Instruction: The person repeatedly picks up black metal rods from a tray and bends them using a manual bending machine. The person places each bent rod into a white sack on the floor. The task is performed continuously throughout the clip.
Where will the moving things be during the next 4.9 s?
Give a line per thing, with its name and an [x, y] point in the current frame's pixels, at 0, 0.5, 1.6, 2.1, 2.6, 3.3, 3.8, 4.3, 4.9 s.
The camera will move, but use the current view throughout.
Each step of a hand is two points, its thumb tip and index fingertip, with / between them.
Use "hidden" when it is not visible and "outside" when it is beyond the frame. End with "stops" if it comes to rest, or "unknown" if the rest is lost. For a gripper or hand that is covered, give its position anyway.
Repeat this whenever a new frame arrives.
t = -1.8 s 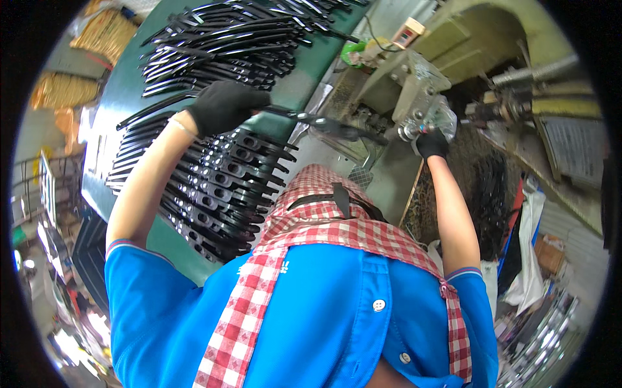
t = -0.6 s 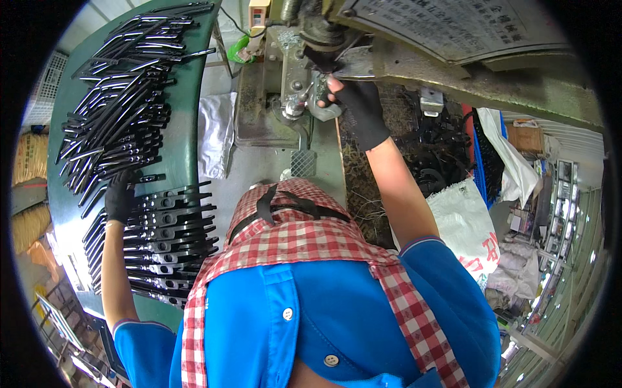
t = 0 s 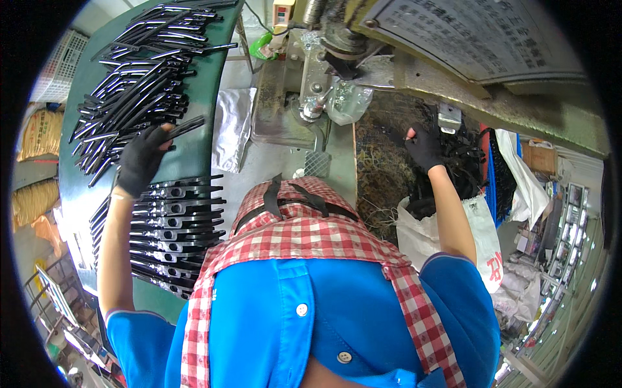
bent black metal rod: [155, 143] [186, 138] [220, 133] [235, 91] [240, 83] [226, 82] [220, 86] [133, 174] [131, 273]
black metal bracket with holes: [408, 144] [396, 145] [363, 132] [372, 98] [368, 96] [368, 105] [361, 101] [250, 148] [193, 293]
left hand: [165, 143]/[171, 126] [222, 141]/[222, 121] [271, 139]/[262, 127] [288, 101]/[286, 82] [293, 95]/[285, 84] [276, 94]/[276, 78] [289, 97]/[286, 73] [176, 162]/[179, 150] [137, 258]/[140, 255]
right hand: [408, 140]/[409, 130] [390, 148]/[395, 135] [348, 150]/[359, 129] [353, 110]/[365, 91] [349, 112]/[364, 98] [324, 161]/[327, 154] [338, 98]/[346, 92] [337, 96]/[342, 93] [357, 77]/[354, 76]

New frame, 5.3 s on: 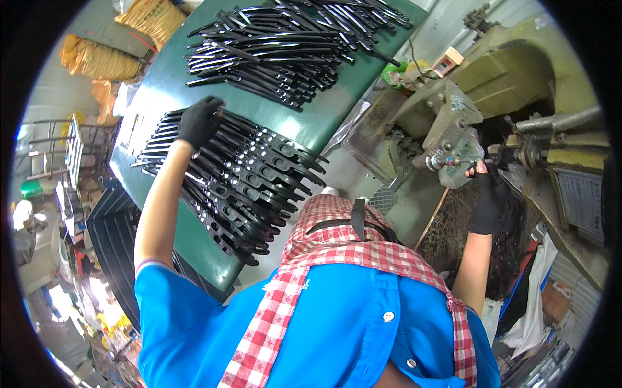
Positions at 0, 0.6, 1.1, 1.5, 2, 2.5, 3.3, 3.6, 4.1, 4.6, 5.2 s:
bent black metal rod: hidden hidden [251, 52] [265, 45] [251, 49] [351, 162] [384, 158] [384, 160] [379, 153] [376, 148] [381, 134]
black metal bracket with holes: hidden hidden hidden hidden [499, 247] [486, 208] [489, 210] [482, 210] [468, 217] [470, 210] [482, 187]
left hand: [219, 112]/[221, 103] [212, 49]/[215, 41] [208, 54]/[204, 53] [227, 35]/[214, 37] [202, 54]/[201, 60] [287, 154]/[270, 148] [313, 149]/[291, 151] [314, 151]/[292, 156] [313, 129]/[293, 130] [310, 123]/[286, 125] [312, 123]/[292, 126]
right hand: [475, 165]/[480, 151] [461, 242]/[464, 241] [490, 256]/[494, 252] [516, 271]/[516, 266] [524, 250]/[518, 252] [522, 220]/[517, 220] [521, 231]/[510, 238] [511, 223]/[500, 213] [451, 221]/[460, 210] [451, 215]/[459, 209] [465, 190]/[475, 186]

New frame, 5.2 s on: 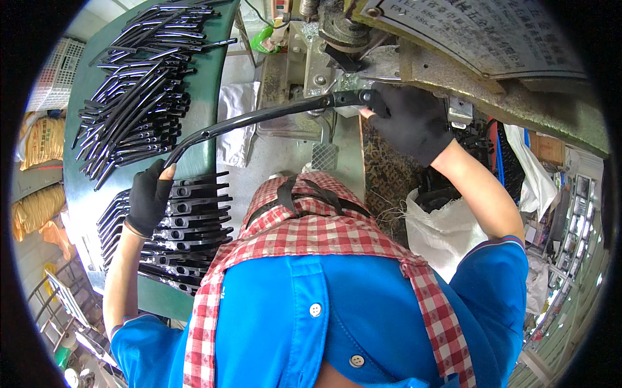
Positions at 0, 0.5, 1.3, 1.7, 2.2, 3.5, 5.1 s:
bent black metal rod: [248, 118] [249, 96] [250, 67] [239, 78] [223, 82] [132, 216] hidden
black metal bracket with holes: [379, 99] [373, 86] [365, 89] [365, 96] [365, 95] [199, 214] hidden
left hand: [172, 166]/[165, 177] [169, 144]/[164, 150] [176, 84]/[174, 68] [200, 95]/[197, 63] [283, 93]/[288, 64] [133, 210]/[133, 204] [272, 134]/[251, 127]
right hand: [360, 115]/[371, 102] [358, 100]/[369, 95] [355, 109]/[366, 96] [355, 137]/[362, 126] [341, 112]/[346, 110] [361, 66]/[359, 68] [483, 124]/[472, 125]

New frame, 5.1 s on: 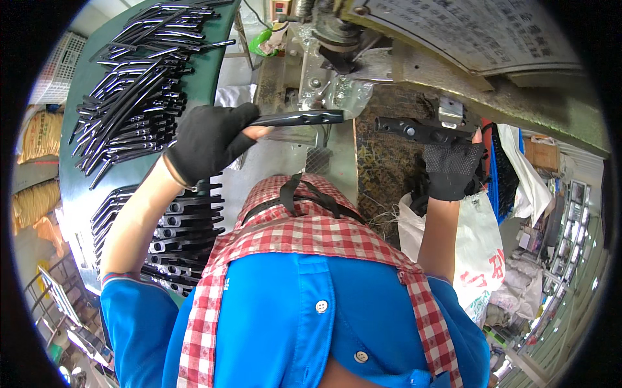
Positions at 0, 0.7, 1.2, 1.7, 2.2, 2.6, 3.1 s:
bent black metal rod: [224, 124] [205, 150] [209, 143] [227, 80] [227, 76] [228, 73] [228, 61]
black metal bracket with holes: [428, 135] [356, 134] [357, 145] [374, 93] [373, 89] [374, 92] [369, 95]
left hand: [265, 134]/[245, 127] [247, 151]/[230, 148] [254, 151]/[235, 140] [271, 88]/[257, 77] [275, 87]/[259, 73] [220, 84]/[199, 82] [261, 77]/[259, 60]
right hand: [476, 127]/[465, 128] [388, 125]/[405, 115] [348, 163]/[356, 146] [358, 112]/[363, 95] [361, 108]/[371, 90] [368, 117]/[375, 95] [367, 116]/[375, 100]

